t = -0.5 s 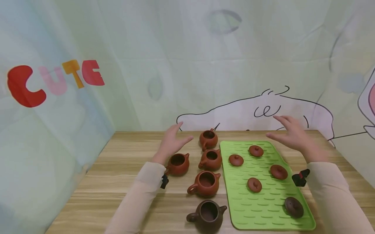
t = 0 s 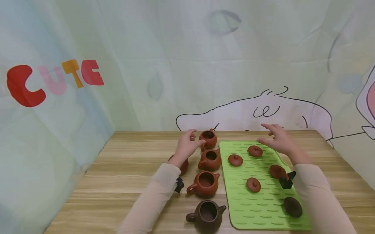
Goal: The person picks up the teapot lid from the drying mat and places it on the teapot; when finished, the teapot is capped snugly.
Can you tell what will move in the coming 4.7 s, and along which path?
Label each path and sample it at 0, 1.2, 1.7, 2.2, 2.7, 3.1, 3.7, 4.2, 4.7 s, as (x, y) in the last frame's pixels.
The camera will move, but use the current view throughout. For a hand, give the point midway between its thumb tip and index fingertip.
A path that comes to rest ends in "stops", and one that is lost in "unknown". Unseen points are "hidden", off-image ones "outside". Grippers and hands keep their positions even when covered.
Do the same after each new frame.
red clay teapot lid: (255, 151) (254, 150) (255, 151) (254, 151) (238, 139) (222, 133) (209, 132) (207, 134) (207, 136)
left hand: (193, 134) (198, 144) stops
right hand: (251, 132) (245, 147) (246, 149) (246, 148) (230, 137) (214, 132) (203, 131) (201, 133) (200, 134)

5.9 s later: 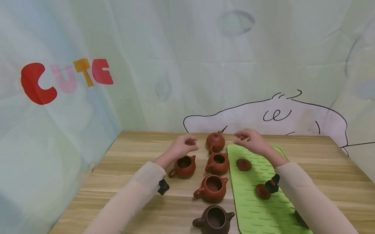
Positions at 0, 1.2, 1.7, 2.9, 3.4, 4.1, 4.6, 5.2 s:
red clay teapot lid: (244, 164) (244, 164) (244, 165) (244, 161) (235, 153) (206, 150) (190, 155) (184, 161)
left hand: (191, 143) (169, 165) (168, 169) stops
right hand: (226, 138) (234, 157) (235, 161) (236, 158) (227, 150) (200, 148) (184, 153) (177, 157)

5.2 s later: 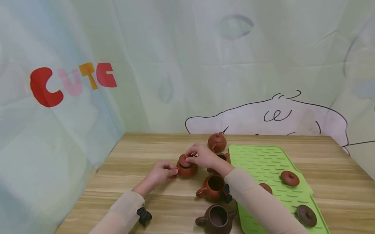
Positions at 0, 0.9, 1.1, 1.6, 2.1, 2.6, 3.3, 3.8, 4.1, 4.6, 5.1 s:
red clay teapot lid: (265, 190) (265, 190) (265, 190) (265, 190) (265, 190) (265, 190) (265, 190) (264, 190) (264, 190) (264, 190) (261, 182)
left hand: (171, 171) (171, 171) (171, 171) (170, 166) (182, 156) (195, 158) (204, 164) stops
right hand: (179, 157) (179, 159) (179, 159) (186, 151) (219, 149) (249, 167) (254, 184) (253, 189) (254, 190) (254, 189) (252, 180)

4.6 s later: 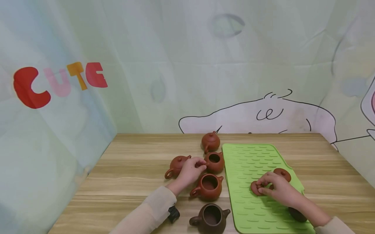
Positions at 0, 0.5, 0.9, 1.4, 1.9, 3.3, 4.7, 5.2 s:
red clay teapot lid: (258, 188) (255, 180) (243, 167) (228, 155) (218, 150) (213, 158) stops
left hand: (199, 164) (199, 164) (199, 164) (199, 164) (199, 165) (199, 164) (193, 169) (189, 177)
right hand: (248, 187) (246, 178) (235, 166) (221, 154) (211, 150) (206, 156) (240, 153) (268, 173)

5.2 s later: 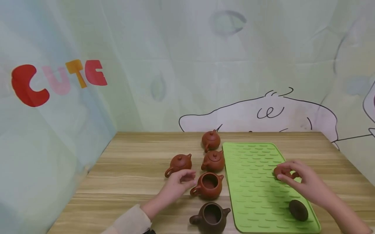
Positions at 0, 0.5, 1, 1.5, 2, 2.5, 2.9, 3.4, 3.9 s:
dark brown teapot lid: (298, 210) (298, 210) (298, 210) (298, 210) (299, 210) (299, 210) (293, 206) (273, 196) (248, 194)
left hand: (189, 176) (190, 184) (186, 202) (189, 213) stops
right hand: (268, 172) (283, 193) (287, 205) (289, 209) (288, 207) (288, 207) (285, 204) (265, 194) (240, 195)

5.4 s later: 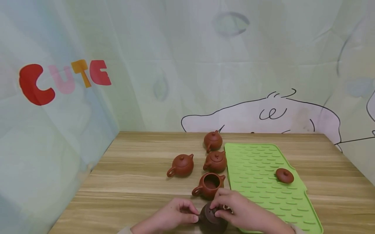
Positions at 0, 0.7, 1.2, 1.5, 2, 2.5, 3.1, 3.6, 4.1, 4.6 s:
red clay teapot lid: (285, 175) (285, 175) (285, 175) (285, 175) (285, 175) (285, 175) (284, 175) (284, 175) (284, 174) (275, 170)
left hand: (192, 215) (192, 215) (191, 213) (188, 196) (187, 184) (189, 185) (190, 188) stops
right hand: (204, 211) (203, 211) (206, 207) (224, 194) (257, 170) (270, 167) (274, 171) (275, 173) (275, 172) (267, 168)

